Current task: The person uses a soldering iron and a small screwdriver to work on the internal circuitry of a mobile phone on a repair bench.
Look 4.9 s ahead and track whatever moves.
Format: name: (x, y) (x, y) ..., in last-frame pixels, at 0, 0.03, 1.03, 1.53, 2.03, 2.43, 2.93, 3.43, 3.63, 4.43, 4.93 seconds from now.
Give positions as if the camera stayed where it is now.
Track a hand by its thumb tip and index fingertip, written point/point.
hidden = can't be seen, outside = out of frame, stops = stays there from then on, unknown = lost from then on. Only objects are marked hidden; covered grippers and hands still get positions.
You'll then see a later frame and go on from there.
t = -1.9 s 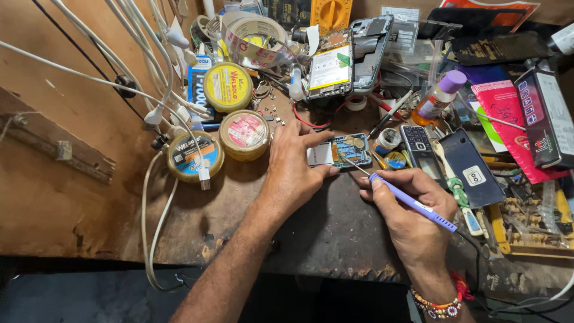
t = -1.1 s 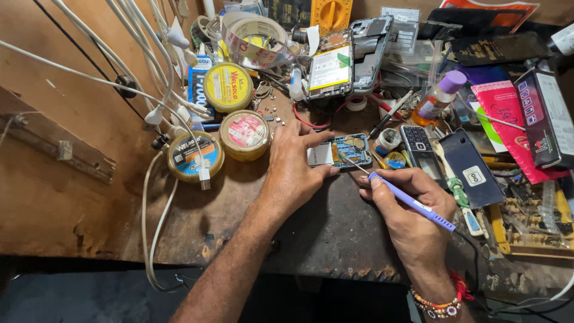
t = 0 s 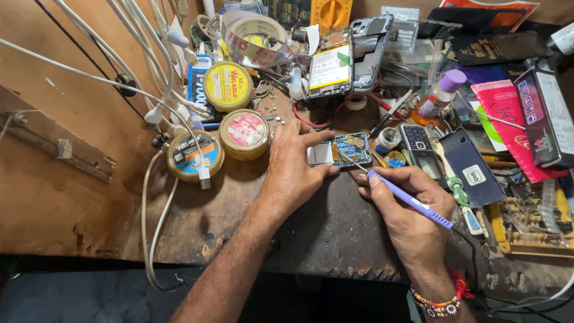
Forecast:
purple soldering iron: (404, 197) (405, 197) (405, 196) (404, 195) (403, 195) (403, 195) (402, 195) (413, 197) (417, 199) outside outside
opened phone with blue circuit board: (331, 152) (331, 152) (331, 152) (331, 152) (331, 152) (331, 152) (331, 152) (331, 154) (332, 155) (346, 167) (346, 167)
left hand: (337, 173)/(333, 133) (338, 173)/(333, 133) (337, 174)/(333, 133) (337, 174)/(333, 133) (337, 173)/(333, 134) (337, 174)/(333, 134) (338, 173)/(333, 134) (338, 174)/(333, 136) (338, 173)/(335, 134) (499, 218)/(507, 148) outside
right hand: (376, 179)/(374, 171) (376, 180)/(374, 171) (376, 179)/(374, 170) (375, 178)/(373, 170) (374, 178)/(371, 170) (375, 178)/(372, 170) (373, 178)/(372, 170) (386, 178)/(389, 170) (391, 177)/(397, 168) outside outside

